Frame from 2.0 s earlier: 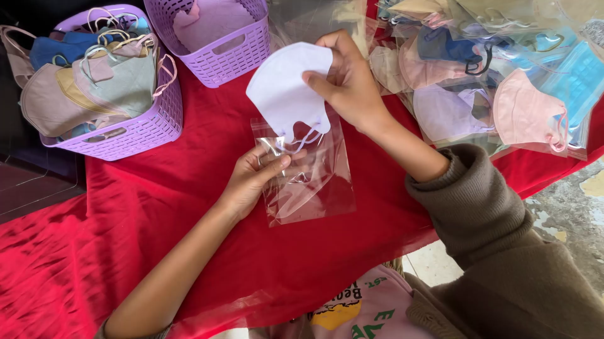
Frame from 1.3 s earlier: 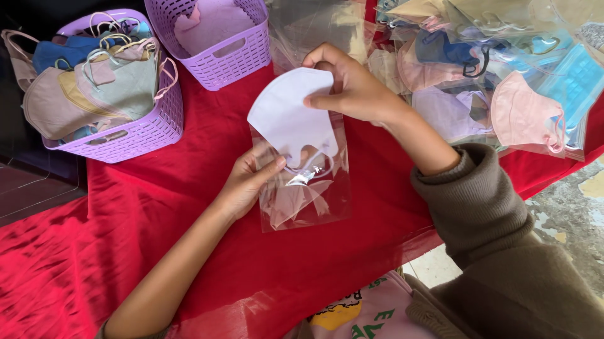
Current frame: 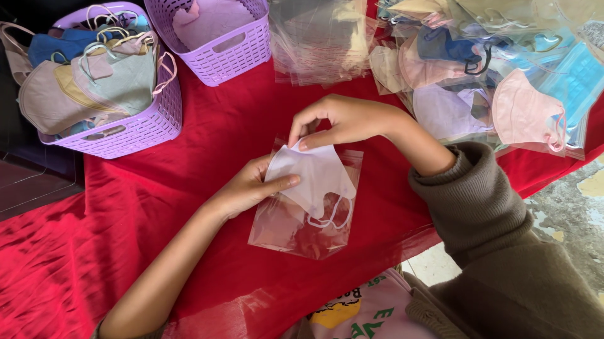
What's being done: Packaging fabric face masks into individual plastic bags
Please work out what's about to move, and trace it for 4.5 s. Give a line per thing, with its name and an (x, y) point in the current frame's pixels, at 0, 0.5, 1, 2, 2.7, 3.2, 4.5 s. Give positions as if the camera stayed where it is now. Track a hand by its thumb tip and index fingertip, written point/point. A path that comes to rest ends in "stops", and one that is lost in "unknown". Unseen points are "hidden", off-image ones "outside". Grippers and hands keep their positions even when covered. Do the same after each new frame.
lavender fabric face mask: (310, 176) (309, 184) (305, 189) (297, 167) (294, 172) (292, 181) (276, 164)
clear plastic bag: (306, 201) (311, 203) (313, 206) (295, 184) (295, 186) (295, 190) (279, 164)
left hand: (300, 177)/(298, 173) (299, 182)/(302, 173) (299, 178)/(303, 165) (289, 165)/(289, 160) (291, 166)/(292, 154) (291, 167)/(291, 154) (278, 152)/(259, 120)
right hand: (298, 149)/(293, 147) (292, 148)/(289, 152) (284, 149)/(280, 145) (287, 124)/(282, 116) (292, 129)/(278, 122) (289, 138)/(284, 129) (276, 150)/(261, 116)

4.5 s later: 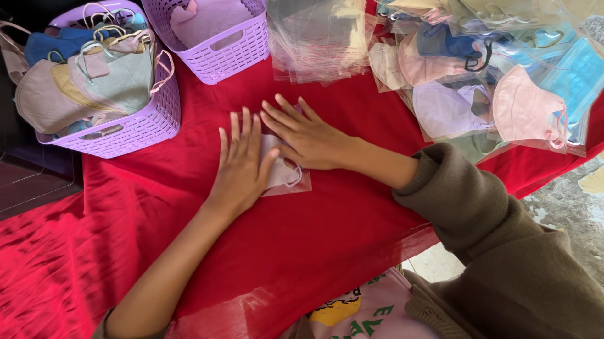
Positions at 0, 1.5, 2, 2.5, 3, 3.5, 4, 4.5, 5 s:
grey-green fabric face mask: (122, 80) (122, 80) (122, 80) (122, 80) (122, 80) (119, 74) (151, 71) (57, 54) (248, 124)
left hand: (276, 150)/(256, 117) (266, 145)/(244, 115) (262, 143)/(237, 111) (153, 105)/(137, 91) (153, 106)/(143, 100) (148, 98)/(131, 88) (153, 103)/(141, 104) (49, 90)/(51, 102) (219, 125)/(220, 122)

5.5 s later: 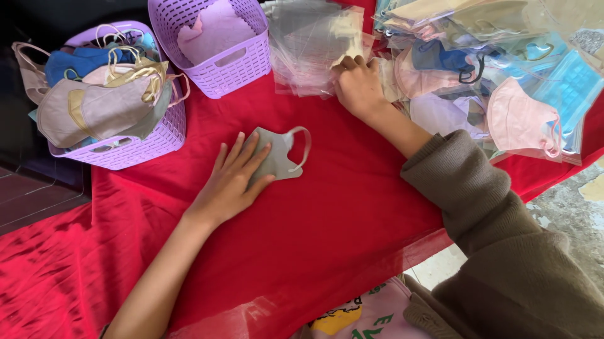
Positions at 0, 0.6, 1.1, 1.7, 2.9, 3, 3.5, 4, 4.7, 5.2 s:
grey-green fabric face mask: (270, 156) (273, 178) (273, 178) (273, 178) (302, 132) (313, 125) (314, 132) (317, 136) (319, 49) (318, 77)
clear plastic bag: hidden (281, 97) (288, 164) (318, 219) (271, 202) (267, 199) (267, 204) (266, 203) (226, 172) (267, 190)
left hand: (271, 179)/(269, 144) (260, 157)/(232, 122) (264, 171)/(264, 171) (241, 168)/(287, 145) (260, 162)/(284, 162) (247, 149)/(283, 162) (267, 174)/(272, 173) (266, 177)/(268, 172) (247, 157)/(251, 158) (275, 173)/(263, 146)
right hand: (336, 79)/(336, 72) (304, 109)/(297, 112) (298, 129)/(285, 124) (301, 186)/(301, 189) (311, 128)/(303, 116) (323, 118)/(319, 107) (320, 114)/(289, 109) (312, 120)/(310, 117) (341, 34)/(337, 30) (337, 57)/(338, 55)

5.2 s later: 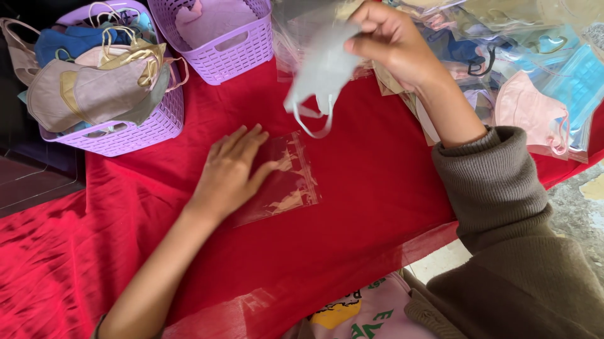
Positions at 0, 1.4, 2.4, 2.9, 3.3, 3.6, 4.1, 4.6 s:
grey-green fabric face mask: (326, 64) (333, 81) (297, 125) (315, 149) (311, 160) (310, 150) (296, 146) (291, 145)
clear plastic bag: (269, 181) (278, 176) (286, 191) (279, 194) (279, 206) (277, 202) (280, 193) (282, 188)
left hand: (277, 164)/(265, 136) (260, 166)/(263, 130) (267, 176)/(275, 144) (269, 170)/(280, 158) (275, 174)/(286, 168) (274, 170)/(288, 160) (270, 161)/(282, 154) (265, 157)/(277, 148)
right hand: (346, 44)/(348, 41) (346, 62)/(358, 43) (296, 114)/(260, 74) (307, 138)/(283, 117) (299, 152)/(271, 131) (305, 143)/(278, 124) (301, 165)/(268, 102) (297, 153)/(254, 99)

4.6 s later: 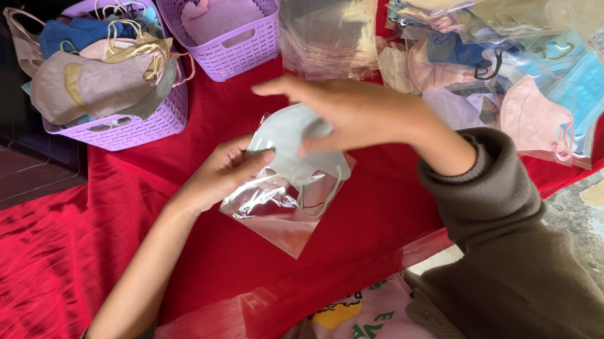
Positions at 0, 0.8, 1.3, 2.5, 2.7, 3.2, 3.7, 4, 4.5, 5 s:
grey-green fabric face mask: (297, 146) (293, 165) (285, 152) (276, 179) (276, 178) (272, 177) (269, 163) (270, 165) (262, 161) (273, 157)
clear plastic bag: (286, 188) (287, 185) (283, 171) (283, 166) (283, 165) (278, 167) (269, 161) (268, 158) (270, 153) (281, 151)
left hand: (271, 157)/(282, 148) (272, 158)/(281, 157) (264, 146)/(277, 133) (267, 140)/(272, 127) (267, 143)/(273, 129) (267, 146)/(268, 132) (275, 158)/(263, 126) (276, 162)/(266, 131) (257, 146)/(250, 118) (251, 152)/(244, 147)
right hand: (304, 153)/(262, 98) (283, 129)/(267, 107) (282, 124)/(275, 101) (275, 142)/(270, 134) (272, 140)/(269, 132) (265, 127)/(261, 126) (269, 115)/(265, 105) (272, 158)/(256, 135) (282, 187)/(269, 143) (309, 132)/(307, 116)

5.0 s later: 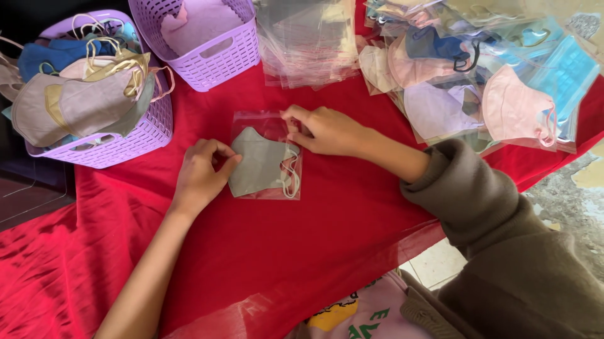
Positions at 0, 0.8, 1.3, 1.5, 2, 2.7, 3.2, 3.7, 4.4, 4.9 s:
grey-green fabric face mask: (259, 163) (344, 85) hidden hidden hidden hidden hidden hidden hidden hidden
clear plastic bag: (267, 156) (348, 83) hidden hidden hidden hidden hidden hidden hidden hidden
grey-green fabric face mask: (138, 110) (138, 110) (138, 110) (138, 110) (138, 110) (97, 104) (266, 159) (278, 160) stops
left hand: (237, 160)/(230, 156) (239, 148)/(236, 141) (237, 151)/(237, 143) (217, 140)/(212, 128) (126, 111)/(99, 101) (95, 114)/(107, 100) (270, 166)/(255, 137) (280, 189)/(294, 165) (288, 200)/(295, 164) (288, 199)/(296, 164)
right hand: (292, 136)/(290, 121) (375, 53)/(368, 37) unknown

